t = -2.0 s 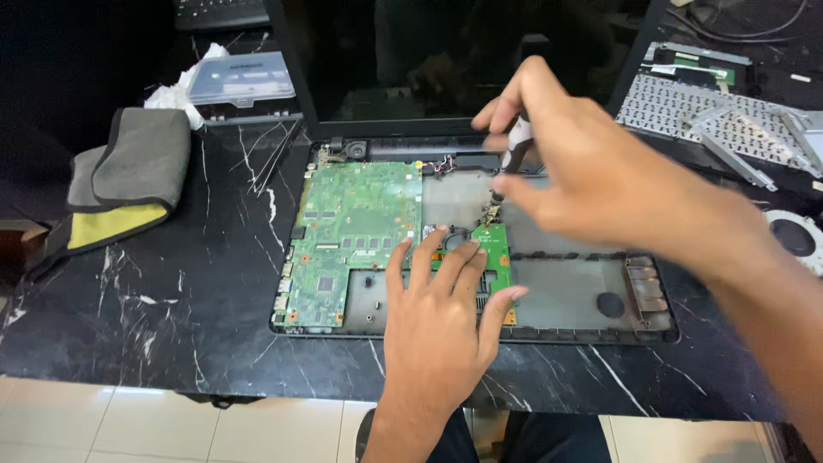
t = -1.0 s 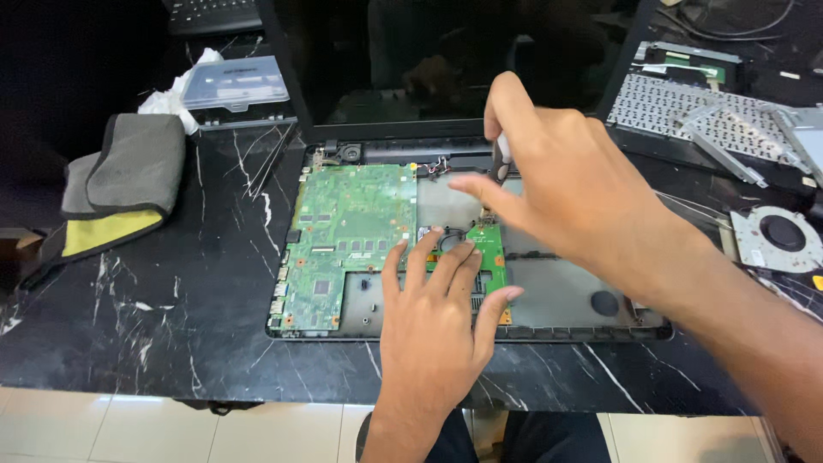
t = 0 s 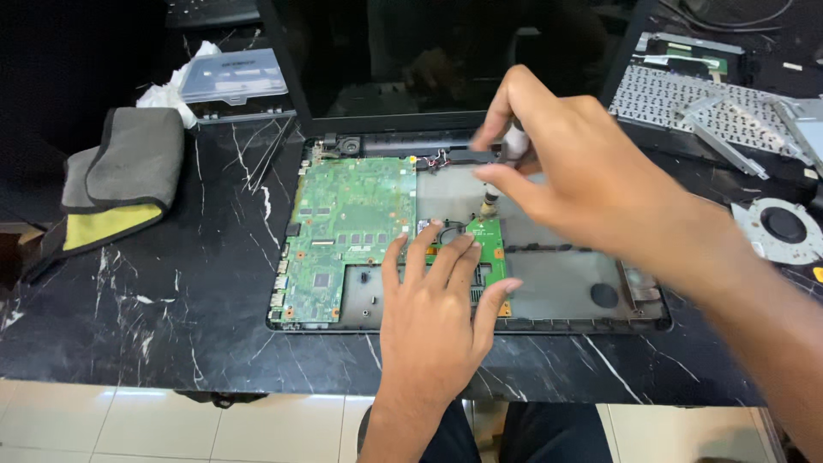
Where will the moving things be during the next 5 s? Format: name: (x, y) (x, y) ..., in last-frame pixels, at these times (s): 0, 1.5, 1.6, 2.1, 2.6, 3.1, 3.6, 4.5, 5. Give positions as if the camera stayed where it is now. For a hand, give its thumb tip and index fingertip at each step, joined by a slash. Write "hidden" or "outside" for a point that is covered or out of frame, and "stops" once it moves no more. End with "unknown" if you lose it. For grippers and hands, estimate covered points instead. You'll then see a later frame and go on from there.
black and grey precision screwdriver: (508, 154) (631, 202) (641, 232) (648, 308) (647, 343) (662, 362) (659, 342) (643, 319) (620, 310)
left hand: (513, 280)/(477, 251) (402, 259)/(404, 237) (413, 263)/(417, 240) (517, 324)/(502, 296) (502, 330)/(508, 332) (483, 383)/(488, 339) (505, 342)/(522, 321) (499, 349)/(511, 355) (491, 327)/(507, 345)
right hand: (479, 174)/(494, 143) (600, 204)/(669, 189) (616, 230)/(687, 234) (641, 316)/(733, 318) (642, 339)/(743, 369) (662, 362)/(743, 376) (641, 345)/(632, 327) (621, 314)/(708, 297) (615, 301)/(673, 278)

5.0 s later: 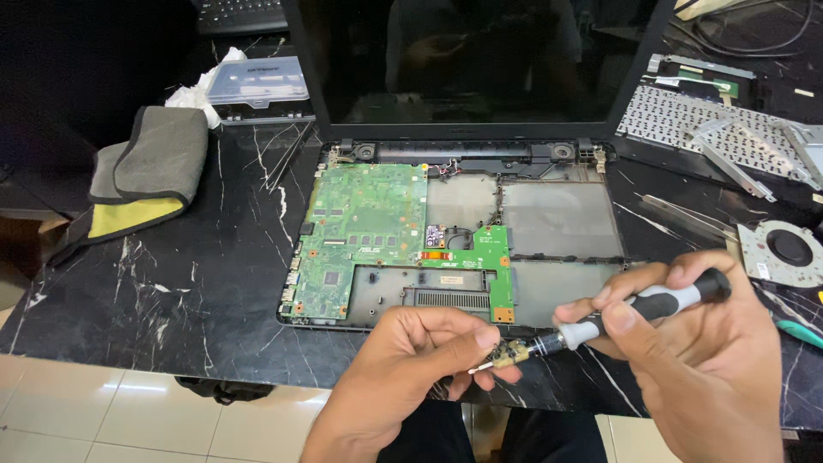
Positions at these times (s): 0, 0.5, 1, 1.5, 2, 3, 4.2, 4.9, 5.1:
black and grey precision screwdriver: (620, 319) (616, 315) (662, 330) (650, 336) (632, 331) (613, 302) (473, 159) (453, 158) (445, 161)
left hand: (493, 328)/(508, 347) (491, 310)/(509, 338) (463, 312)/(475, 319) (458, 315)/(472, 323) (452, 323)/(466, 333) (457, 316)/(467, 308) (467, 277)/(437, 244) stops
right hand: (615, 310)/(673, 290) (624, 308)/(674, 297) (682, 330)/(767, 337) (649, 328)/(745, 343) (637, 332)/(713, 331) (625, 297)/(689, 298) (460, 164)/(473, 112) (416, 183)/(455, 146) (429, 174)/(426, 155)

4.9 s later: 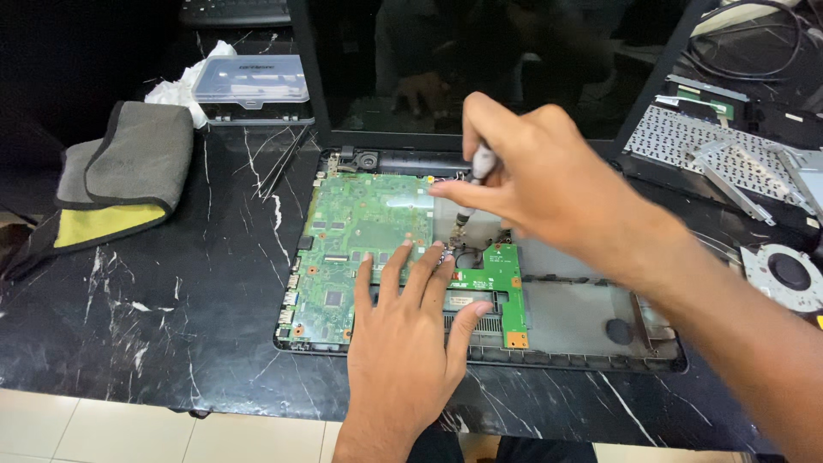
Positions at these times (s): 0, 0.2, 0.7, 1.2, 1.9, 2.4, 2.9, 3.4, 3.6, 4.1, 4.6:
black and grey precision screwdriver: (477, 177) (469, 180) (470, 176) (464, 181) (474, 178) (470, 181) (467, 184) (492, 171) (500, 184) (505, 204) (505, 206)
right hand: (435, 202)/(480, 165) (451, 193)/(448, 173) (449, 202)/(458, 154) (427, 211)/(460, 167) (434, 206)/(477, 159) (451, 197)/(461, 175) (448, 206)/(455, 170) (468, 187)/(490, 153) (480, 201)/(503, 160) (482, 226)/(507, 190) (482, 231)/(501, 197)

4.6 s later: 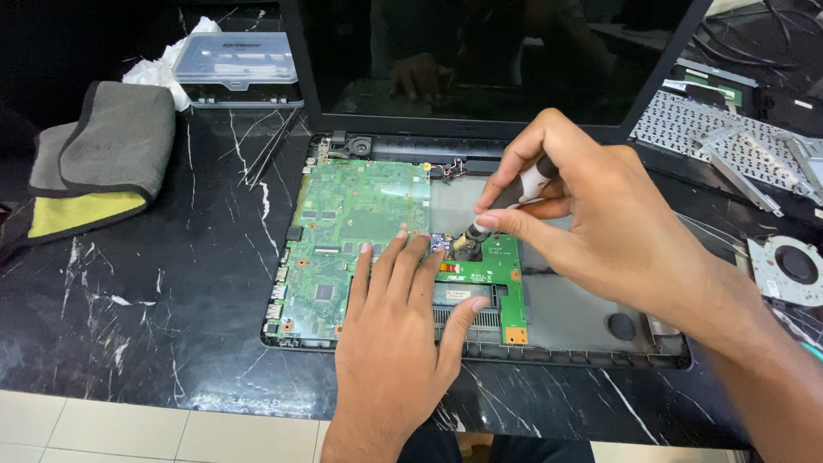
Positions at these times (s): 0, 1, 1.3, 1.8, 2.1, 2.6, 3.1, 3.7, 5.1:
black and grey precision screwdriver: (508, 197) (567, 163) (589, 188) (573, 244) (569, 209) (587, 204) (580, 231) (574, 234) (586, 227)
left hand: (481, 300)/(441, 251) (504, 279)/(446, 270) (444, 271)/(447, 264) (430, 282)/(436, 253) (435, 272)/(446, 269) (489, 285)/(457, 284) (425, 258)/(427, 223) (445, 271)/(459, 270) (436, 268)/(443, 266)
right hand: (483, 224)/(503, 187) (528, 178)/(542, 157) (567, 194)/(559, 194) (572, 247)/(550, 237) (601, 197)/(574, 213) (596, 185)/(636, 161) (592, 198)/(620, 191) (586, 206)/(612, 202) (586, 215)/(638, 204)

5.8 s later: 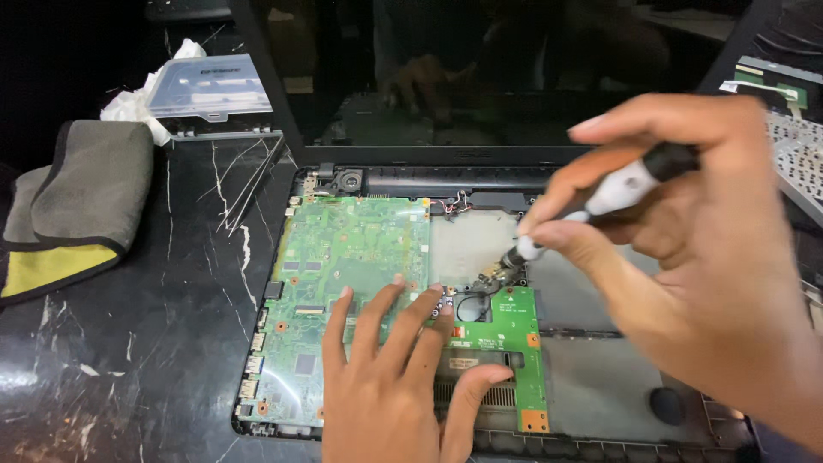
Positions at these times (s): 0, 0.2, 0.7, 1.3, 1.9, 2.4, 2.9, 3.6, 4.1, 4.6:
black and grey precision screwdriver: (581, 212) (521, 223) (501, 225) (473, 221) (456, 226) (462, 225) (462, 232) (640, 250) (630, 294) (626, 325)
left hand: (505, 365)/(453, 335) (502, 361)/(452, 341) (502, 353)/(452, 338) (499, 354)/(450, 334) (494, 359)/(444, 330) (494, 358)/(444, 330) (493, 355)/(446, 329) (457, 356)/(450, 310) (436, 352)/(445, 339) (462, 367)/(454, 365)
right hand: (534, 226)/(602, 131) (493, 239)/(517, 157) (479, 245)/(490, 168) (454, 250)/(461, 236) (419, 260)/(453, 218) (425, 269)/(464, 210) (457, 263)/(437, 228) (657, 217)/(713, 217) (655, 288)/(700, 277) (631, 331)/(708, 329)

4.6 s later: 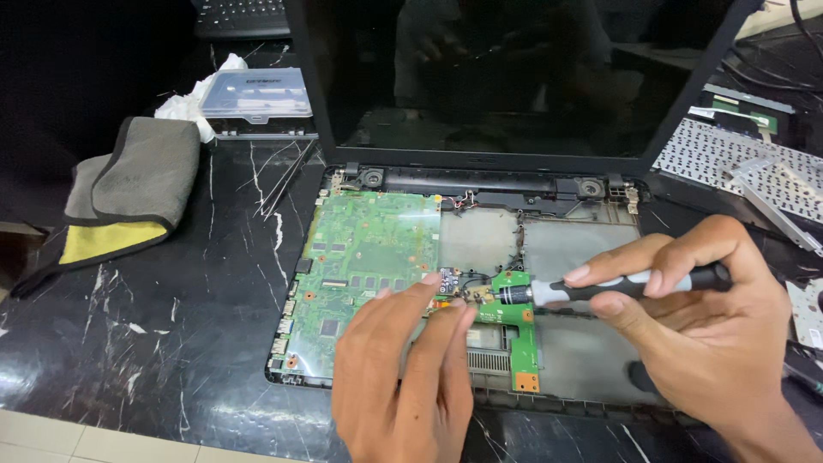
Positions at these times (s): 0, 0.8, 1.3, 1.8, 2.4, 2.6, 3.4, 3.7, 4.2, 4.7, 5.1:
black and grey precision screwdriver: (598, 288) (579, 304) (562, 302) (611, 271) (597, 285) (599, 286) (598, 282) (613, 258) (529, 202) (515, 196) (511, 200)
left hand: (465, 309)/(460, 307) (452, 308)/(469, 294) (453, 279)/(452, 271) (429, 289)/(432, 290) (428, 287)/(434, 288) (431, 292)/(434, 290) (441, 317)/(438, 308) (460, 330)/(436, 275) (487, 328)/(456, 305) (486, 320)/(458, 318) (487, 318)/(456, 319)
right hand: (602, 294)/(659, 287) (570, 311)/(625, 313) (537, 302)/(593, 318) (621, 268)/(678, 273) (618, 283)/(676, 284) (621, 285)/(677, 285) (622, 281)/(667, 274) (639, 245)/(676, 238) (512, 209)/(535, 150) (498, 206)/(515, 152) (500, 208)/(511, 158)

